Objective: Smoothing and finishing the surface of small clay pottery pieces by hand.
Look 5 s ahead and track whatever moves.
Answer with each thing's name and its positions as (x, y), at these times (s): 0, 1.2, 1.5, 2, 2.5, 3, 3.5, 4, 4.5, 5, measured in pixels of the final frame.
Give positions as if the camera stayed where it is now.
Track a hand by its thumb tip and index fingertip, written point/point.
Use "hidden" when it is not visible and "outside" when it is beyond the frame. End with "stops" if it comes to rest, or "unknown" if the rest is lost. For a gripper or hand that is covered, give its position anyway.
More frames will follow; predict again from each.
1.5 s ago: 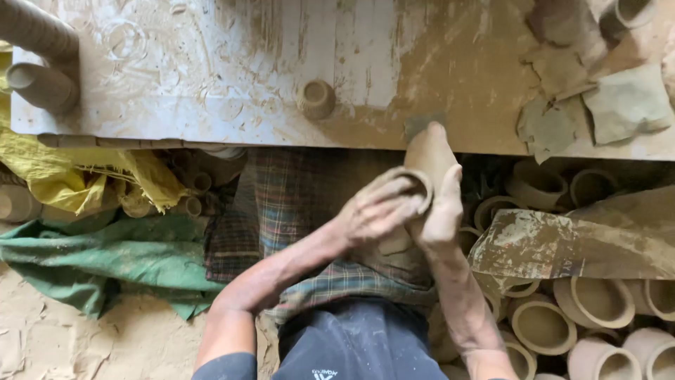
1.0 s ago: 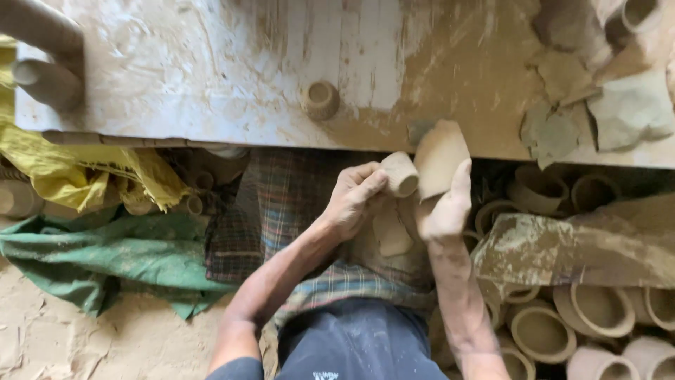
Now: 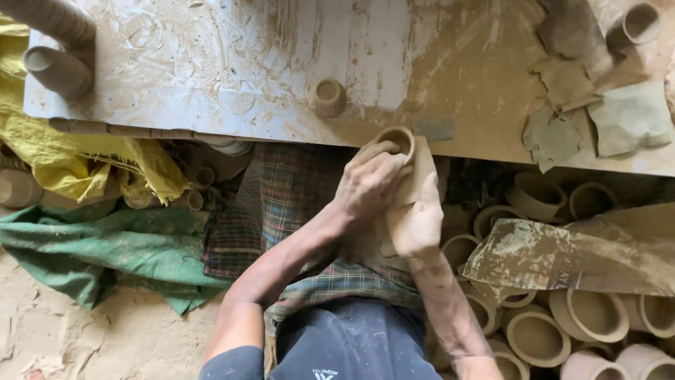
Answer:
small ribbed clay cup: (394, 147) (410, 174) (411, 178) (403, 171) (434, 194) (401, 183) (404, 177) (409, 161) (406, 178) (400, 166)
dusty beige sandpaper sheet: (419, 172) (430, 159) (428, 153) (427, 167) (423, 159) (429, 167) (438, 181) (433, 183) (432, 180) (429, 178)
left hand: (408, 181)/(408, 171) (405, 190)/(405, 184) (405, 190)/(411, 185) (398, 205)/(410, 192) (413, 211)/(429, 199) (397, 209)/(401, 203) (388, 181)/(402, 181) (414, 189)/(423, 181) (392, 178)/(403, 179) (385, 171)/(400, 166)
right hand: (438, 176)/(409, 153) (435, 192)/(444, 134) (464, 163)/(420, 142) (456, 164)/(419, 144) (468, 161)/(419, 150) (463, 162)/(432, 143) (472, 177)/(449, 146) (466, 175)/(439, 146) (465, 174)/(441, 142) (456, 179)/(431, 155)

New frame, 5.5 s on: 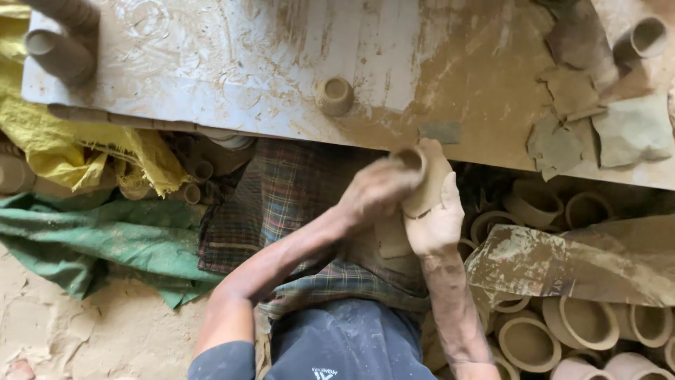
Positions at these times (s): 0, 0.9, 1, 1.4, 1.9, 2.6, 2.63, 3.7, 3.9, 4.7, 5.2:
small ribbed clay cup: (408, 167) (382, 147) (378, 152) (372, 153) (388, 167) (395, 177) (394, 177) (373, 180) (384, 190) (398, 211) (431, 215)
dusty beige sandpaper sheet: (430, 179) (448, 160) (447, 162) (438, 169) (422, 180) (424, 198) (424, 197) (442, 207) (449, 209) stops
left hand: (407, 199)/(420, 188) (372, 156)/(381, 149) (364, 151)/(381, 141) (366, 156)/(368, 135) (382, 166)/(391, 149) (388, 173)/(401, 158) (387, 174)/(402, 159) (352, 188)/(384, 166) (365, 186)/(392, 182) (393, 221)/(404, 196) (416, 238)/(441, 197)
right hand: (455, 174)/(431, 143) (484, 157)/(469, 133) (482, 155)/(463, 136) (470, 157)/(448, 141) (445, 162)/(422, 140) (452, 169)/(431, 165) (455, 167)/(434, 165) (463, 175)/(456, 181) (477, 177)/(468, 184) (472, 179)/(462, 188) (435, 166)/(433, 181)

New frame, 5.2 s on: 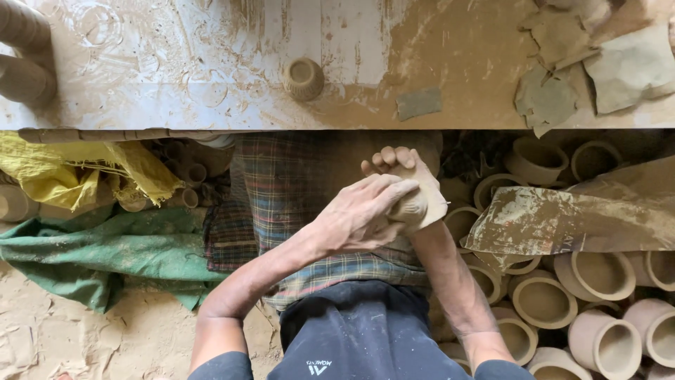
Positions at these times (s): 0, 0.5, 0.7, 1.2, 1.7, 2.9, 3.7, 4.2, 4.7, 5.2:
small ribbed clay cup: (408, 205) (403, 203) (408, 201) (407, 194) (405, 186) (412, 185) hidden hidden hidden hidden
dusty beige sandpaper sheet: (428, 197) (425, 202) (415, 218) (427, 190) (429, 185) (419, 198) (441, 174) (429, 172) (411, 168) (406, 216)
left hand: (397, 229)/(415, 185) (415, 218)/(399, 191) (410, 203)/(408, 183) (407, 185)/(412, 169) (422, 204)/(401, 166) (417, 201)/(422, 175) (418, 205)/(431, 176) (402, 159)/(398, 132) (385, 174)/(384, 146) (406, 165)/(410, 158)
right hand: (412, 149)/(411, 166) (411, 154)/(404, 168) (431, 168)/(411, 172) (376, 202)/(382, 187) (413, 140)/(386, 142) (428, 141)/(415, 154) (414, 135)/(401, 136) (379, 191)/(375, 159) (368, 206)/(370, 192) (392, 207)/(395, 192)

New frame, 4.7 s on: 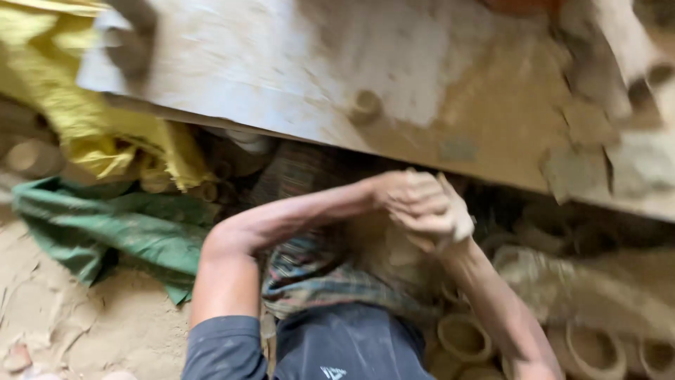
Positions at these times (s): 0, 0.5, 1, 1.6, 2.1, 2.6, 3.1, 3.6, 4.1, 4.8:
small ribbed clay cup: hidden hidden hidden hidden (423, 206) (436, 236) (454, 236) (454, 235) (445, 236) (456, 241)
dusty beige sandpaper sheet: (459, 216) (431, 257) (468, 239) (445, 256) (472, 243) (470, 242) (482, 232) (469, 243) (462, 236) (482, 242)
left hand: (418, 217)/(422, 194) (422, 217)/(428, 213) (454, 236)/(452, 207) (454, 235)/(455, 230) (421, 174)/(425, 202) (430, 219)/(438, 224) (455, 244)/(453, 214) (449, 248)/(456, 215) (442, 251)/(443, 218) (442, 240)/(444, 220)
right hand: (410, 237)/(417, 225) (423, 246)/(425, 234) (467, 203)/(452, 202) (508, 206)/(485, 206) (503, 209)/(489, 217) (509, 215)/(488, 210) (483, 236)/(476, 204) (483, 235)/(461, 202) (474, 240)/(462, 207) (477, 253)/(482, 223)

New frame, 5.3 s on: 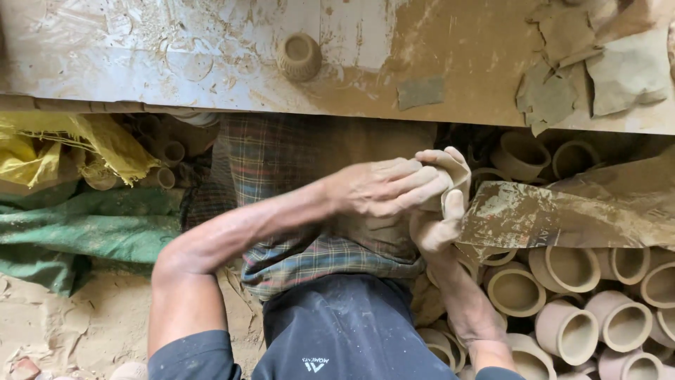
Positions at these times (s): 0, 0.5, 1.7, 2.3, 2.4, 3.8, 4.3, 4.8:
small ribbed clay cup: (440, 186) (441, 185) (448, 177) (453, 190) (454, 184) (461, 177) (459, 173) (468, 173)
dusty beige sandpaper sheet: (457, 180) (469, 187) (472, 173) (482, 189) (478, 180) (493, 183) (494, 173) (495, 175)
left hand: (417, 209)/(439, 169) (436, 189)/(441, 175) (410, 195)/(449, 182) (431, 206)/(445, 162) (420, 192)/(448, 164) (447, 194)/(458, 160) (444, 195)/(452, 149) (423, 198)/(468, 177)
right hand: (460, 195)/(450, 152) (459, 207)/(466, 163) (473, 188)/(468, 147) (476, 209)/(475, 163) (478, 200)/(473, 155) (479, 207)/(483, 156) (486, 185)/(484, 141) (490, 191)/(486, 147)

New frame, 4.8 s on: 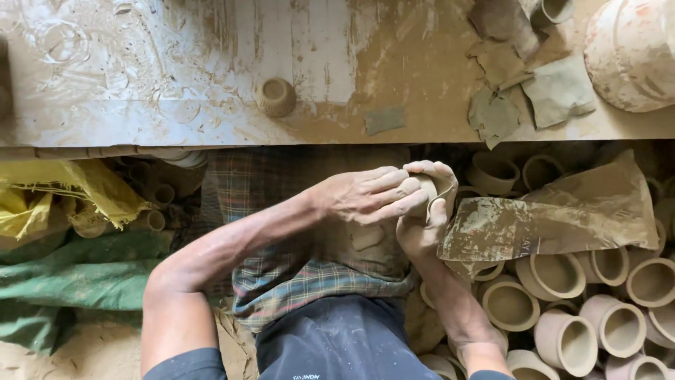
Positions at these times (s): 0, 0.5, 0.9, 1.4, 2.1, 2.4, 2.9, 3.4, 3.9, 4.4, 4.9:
small ribbed clay cup: (424, 191) (420, 200) (430, 197) (461, 245) (443, 237) (436, 234) (436, 228) (418, 231) (471, 235) (450, 234) (464, 236)
dusty beige sandpaper sheet: (445, 190) (446, 202) (393, 189) (344, 178) (419, 224) (453, 244) (454, 241) (444, 242) (482, 243) stops
left hand: (390, 218)/(423, 194) (413, 214)/(415, 187) (389, 220)/(429, 200) (345, 203)/(354, 185) (410, 235)/(415, 236) (432, 242)/(439, 227) (417, 242)/(441, 224) (419, 234)/(420, 227) (439, 246)/(479, 227) (448, 236)/(453, 227) (448, 260)/(473, 216)
right hand: (441, 204)/(435, 167) (438, 216)/(435, 179) (449, 196)/(435, 168) (487, 248)/(476, 222) (459, 264)/(459, 241) (450, 249)/(444, 221) (467, 237)/(452, 209) (446, 244)/(440, 218) (489, 256)/(472, 217) (473, 251)/(477, 217) (482, 258)/(480, 218)

